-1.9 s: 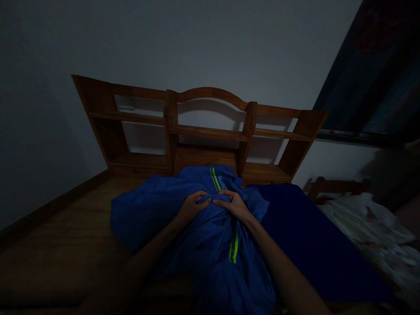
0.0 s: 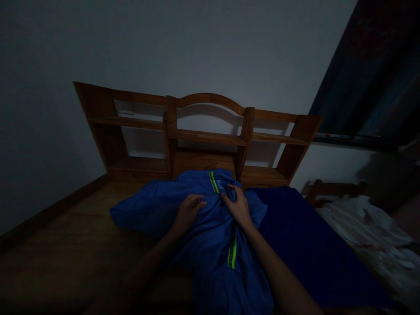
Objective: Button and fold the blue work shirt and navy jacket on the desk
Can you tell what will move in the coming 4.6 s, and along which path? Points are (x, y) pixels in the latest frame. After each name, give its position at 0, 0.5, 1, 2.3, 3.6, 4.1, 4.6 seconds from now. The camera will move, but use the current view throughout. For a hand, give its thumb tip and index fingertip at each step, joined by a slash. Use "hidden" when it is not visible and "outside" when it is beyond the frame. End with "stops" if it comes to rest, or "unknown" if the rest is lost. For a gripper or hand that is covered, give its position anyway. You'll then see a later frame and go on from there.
blue work shirt: (203, 229) (202, 217) (201, 214) (201, 218) (178, 228) hidden outside
right hand: (225, 195)/(227, 187) (220, 202)/(217, 198) (216, 201)/(216, 203) unknown

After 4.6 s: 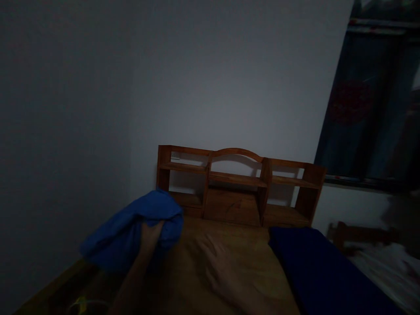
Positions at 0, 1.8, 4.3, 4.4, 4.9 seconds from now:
blue work shirt: (138, 231) (164, 234) stops
navy jacket with reflective stripe: (322, 271) (363, 277) (245, 273) (248, 266) (255, 275)
left hand: (163, 218)/(159, 210) (268, 254)/(255, 230) (217, 283)/(217, 269) (215, 284)/(221, 278) (230, 305)/(231, 305)

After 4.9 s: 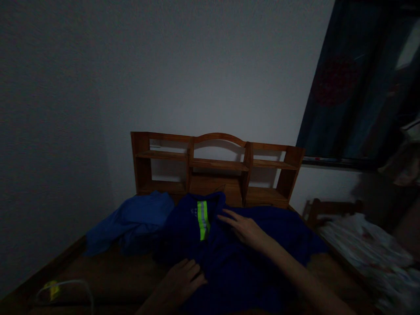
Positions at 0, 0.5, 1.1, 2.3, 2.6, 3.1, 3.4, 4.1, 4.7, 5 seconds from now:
navy jacket with reflective stripe: (233, 249) (231, 246) (228, 246) (235, 248) (232, 248) (228, 249) (229, 248) (229, 234) (230, 242) (231, 242)
left hand: (200, 277)/(201, 277) (192, 282)/(192, 281) (169, 254)/(177, 253) (213, 233)/(205, 217) (212, 235)/(209, 229) (205, 233)/(203, 227) (194, 233)/(199, 228) (197, 221)/(199, 223) (196, 227)/(200, 225) (198, 229)/(200, 227)
right hand: (236, 228)/(223, 219) (238, 177)/(239, 163) (278, 231)/(280, 221) (325, 245)/(316, 233) (291, 241)/(286, 228) (268, 279)/(263, 270) (273, 264)/(276, 271) (203, 226)/(201, 223) (207, 224)/(204, 225) (207, 224)/(205, 224)

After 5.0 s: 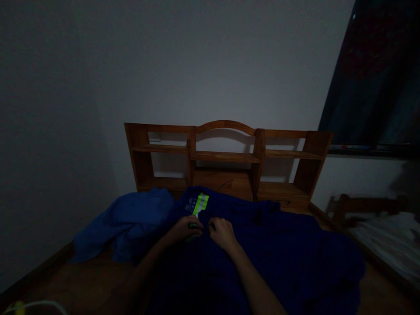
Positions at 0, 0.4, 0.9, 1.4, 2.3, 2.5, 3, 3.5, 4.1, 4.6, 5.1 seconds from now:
navy jacket with reflective stripe: (241, 249) (242, 252) (241, 253) (240, 254) (242, 251) (244, 249) (240, 250) (242, 258) stops
left hand: (201, 232)/(203, 229) (200, 231)/(202, 230) (200, 231)/(203, 229) (201, 231)/(203, 231) (201, 223)/(204, 224) (204, 223)/(207, 221) (235, 230)/(235, 228) (233, 230)/(233, 228) stops
right hand: (211, 226)/(209, 226) (208, 233)/(205, 230) (207, 233)/(206, 230) (211, 224)/(210, 226) (236, 233)/(235, 228) (241, 232)/(240, 231) stops

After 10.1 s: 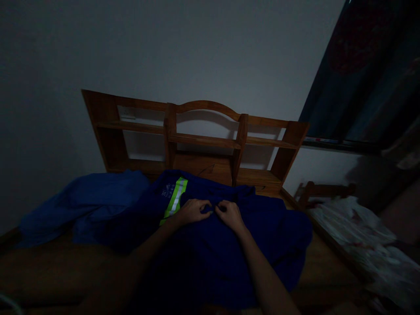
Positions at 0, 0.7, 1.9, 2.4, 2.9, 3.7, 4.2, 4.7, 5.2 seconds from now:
left hand: (209, 212)/(211, 207) (209, 209)/(212, 206) (207, 211)/(212, 205) (207, 210)/(213, 204) (209, 211)/(215, 204) (209, 209)/(214, 205) (211, 206)/(213, 206) (211, 203)/(212, 206) (209, 199)/(209, 204)

